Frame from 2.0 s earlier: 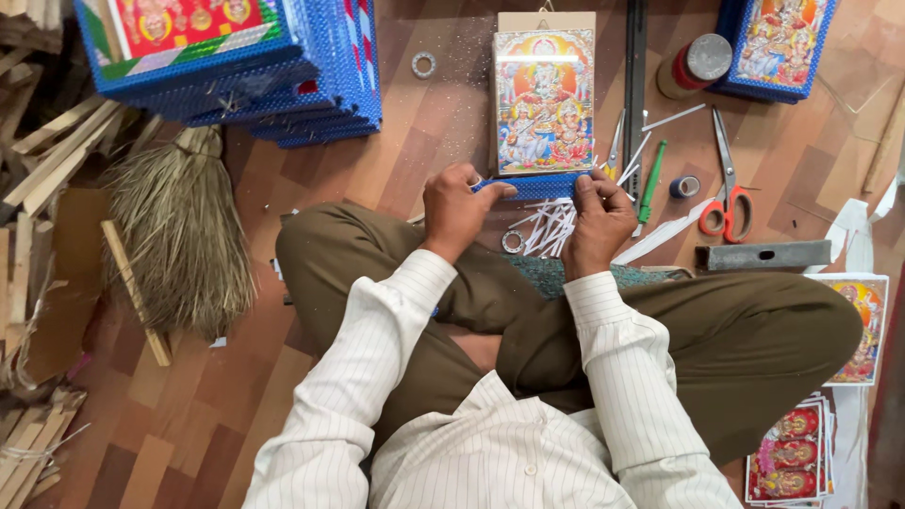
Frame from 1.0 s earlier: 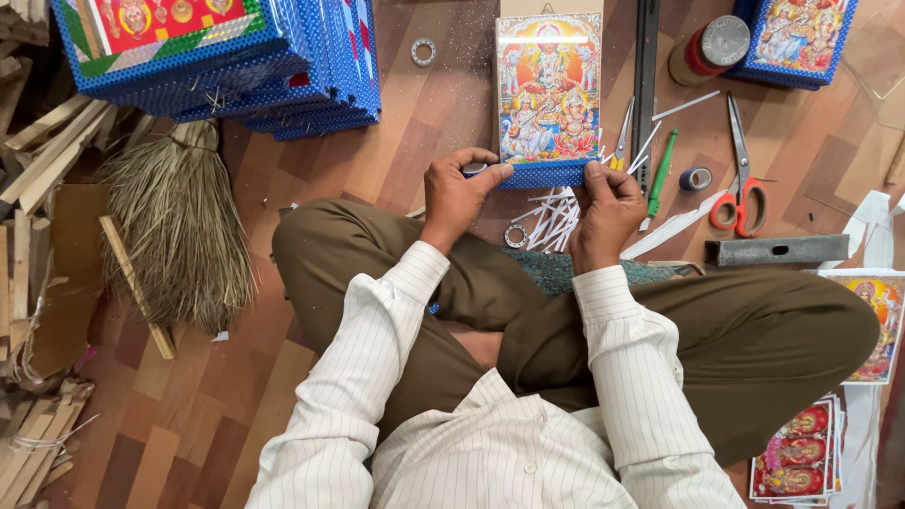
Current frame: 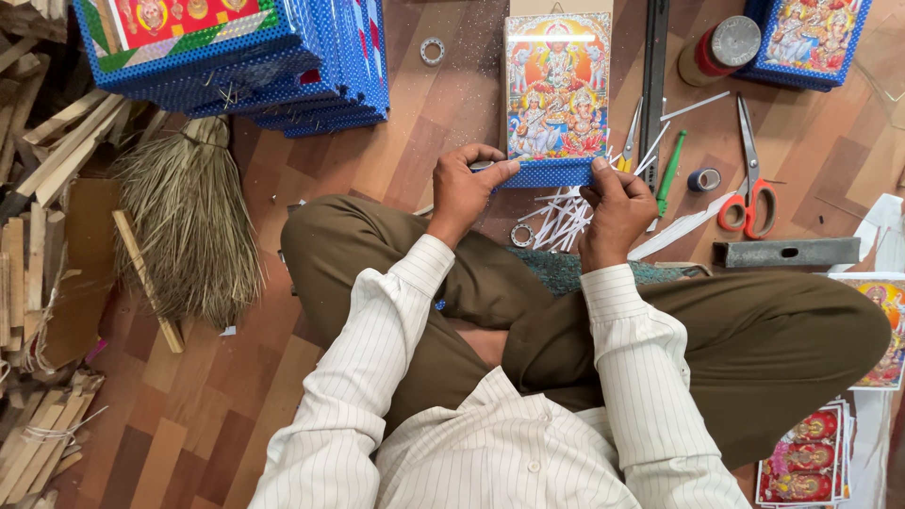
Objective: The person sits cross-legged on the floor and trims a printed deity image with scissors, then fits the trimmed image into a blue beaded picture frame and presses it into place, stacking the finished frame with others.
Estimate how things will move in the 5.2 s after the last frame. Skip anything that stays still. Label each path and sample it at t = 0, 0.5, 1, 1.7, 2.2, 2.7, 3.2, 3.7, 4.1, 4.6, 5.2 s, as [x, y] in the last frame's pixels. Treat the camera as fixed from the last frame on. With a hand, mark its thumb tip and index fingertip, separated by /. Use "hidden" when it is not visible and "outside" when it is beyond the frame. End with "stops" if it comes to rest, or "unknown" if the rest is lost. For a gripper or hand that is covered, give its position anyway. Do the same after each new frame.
roll of blue patterned tape: [479, 165] [486, 168] [493, 170] [500, 173] [500, 172] [492, 173] [493, 174] [498, 172] [499, 170] hidden hidden
left hand: [513, 165]/[501, 163] [515, 167]/[509, 172] [515, 168]/[502, 123] [522, 173]/[518, 137] [521, 173]/[515, 140] [515, 171]/[511, 135] [516, 172]/[512, 135] [516, 171]/[514, 141] [516, 172]/[516, 139] [510, 165]/[511, 135] [535, 168]/[523, 133]
right hand: [602, 162]/[602, 172] [603, 161]/[601, 170] [602, 157]/[611, 141] [601, 155]/[611, 130] [604, 154]/[613, 132] [603, 156]/[612, 133] [601, 156]/[610, 133] [584, 155]/[607, 133] [552, 156]/[608, 133] [603, 147]/[613, 126] [584, 155]/[596, 132]

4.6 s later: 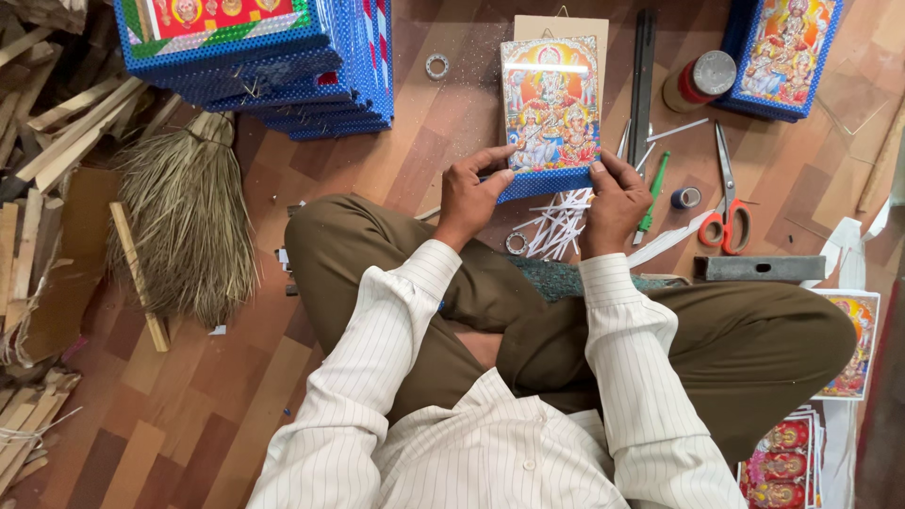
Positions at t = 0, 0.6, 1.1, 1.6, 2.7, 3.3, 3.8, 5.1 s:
glass-covered deity picture panel: [550, 106] [552, 109] [550, 107] [544, 110] [546, 107] [550, 111] [567, 107] [601, 107]
roll of blue patterned tape: hidden hidden hidden hidden hidden [507, 186] [532, 187] hidden
left hand: [509, 174]/[511, 146] [532, 178]/[522, 145] [533, 177]/[526, 145] [530, 169]/[525, 136] [534, 174]/[524, 144] [525, 153]/[510, 114] [536, 123]/[534, 108] [561, 120]/[525, 63]
right hand: [595, 161]/[605, 142] [578, 168]/[590, 146] [566, 175]/[588, 148] [571, 165]/[582, 135] [562, 166]/[574, 136] [586, 179]/[598, 141] [639, 156]/[624, 136] [662, 146]/[658, 115]

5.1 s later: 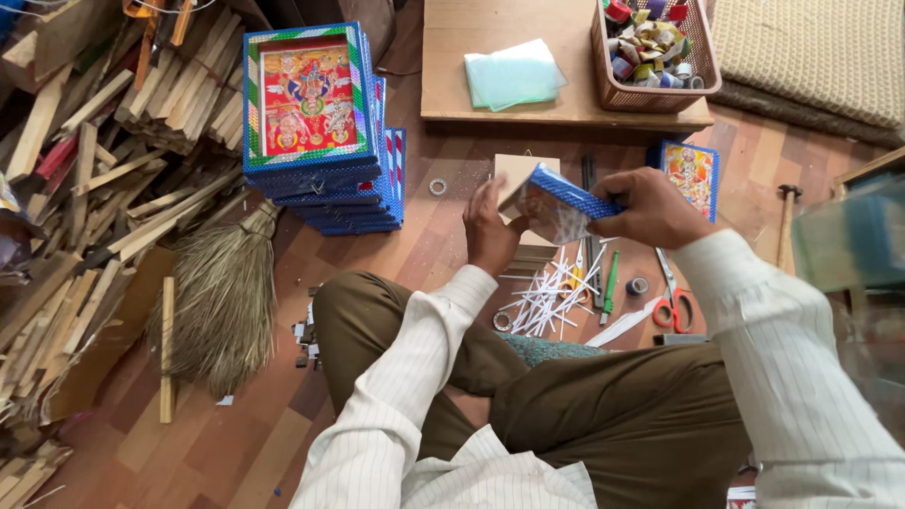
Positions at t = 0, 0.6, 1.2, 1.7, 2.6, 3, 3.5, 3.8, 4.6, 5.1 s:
glass-covered deity picture panel: [557, 208] [546, 219] [568, 211] [543, 210] [562, 211] [580, 218] [581, 223] [584, 225] [551, 212] [549, 210]
left hand: [531, 218]/[502, 180] [531, 191]/[532, 191] [535, 177]/[534, 188] [537, 174]/[533, 188] [533, 214]/[551, 176] [570, 214]/[585, 192] [589, 223]/[592, 213] [594, 225]/[594, 213] [518, 203]/[519, 191] [514, 183]/[504, 159]
right hand: [601, 231]/[596, 212] [580, 228]/[582, 217] [576, 195]/[586, 208] [553, 204]/[555, 191] [617, 193]/[640, 177] [619, 196]/[617, 194] [619, 204]/[621, 210] [617, 208]/[617, 211] [602, 202]/[635, 198] [582, 197]/[588, 186]

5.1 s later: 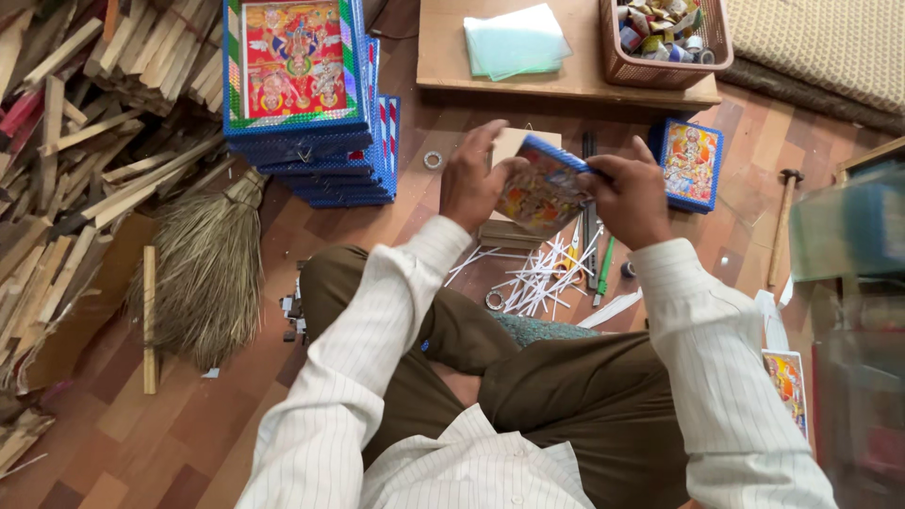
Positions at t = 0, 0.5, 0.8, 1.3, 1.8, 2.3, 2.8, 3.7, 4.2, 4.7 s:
glass-covered deity picture panel: [546, 187] [521, 211] stops
roll of blue patterned tape: hidden [544, 269] [542, 266] [547, 266] [543, 268] [494, 254] [447, 240] [447, 237] hidden hidden
left hand: [510, 157]/[500, 132] [481, 207]/[484, 214] [493, 242]/[486, 227] [541, 288]/[549, 274] [545, 293]/[540, 281] [519, 281]/[509, 279] [459, 244]/[444, 241] [465, 239]/[460, 231] [465, 235]/[461, 230] [465, 232]/[459, 231]
right hand: [580, 174]/[587, 163] [560, 226]/[552, 226] [559, 222]/[551, 226] [559, 228]/[546, 231] [557, 227]/[547, 229] [557, 225]/[548, 229] [566, 224]/[552, 231] [571, 243]/[571, 224] [558, 246]/[560, 243] [557, 245]/[561, 243]

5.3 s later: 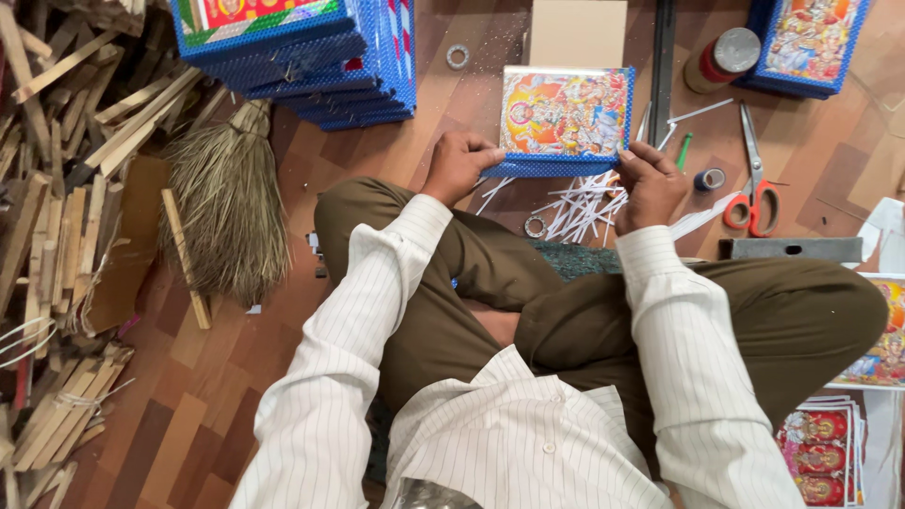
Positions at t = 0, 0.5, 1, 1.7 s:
glass-covered deity picture panel: [566, 116] [568, 115] [593, 117] [585, 101]
left hand: [503, 151]/[498, 154] [507, 158]/[510, 164] [535, 179]/[529, 173] [536, 66]/[534, 65]
right hand: [626, 145]/[633, 134] [520, 144]/[538, 142] [558, 179]/[564, 167] [642, 114]/[639, 99]

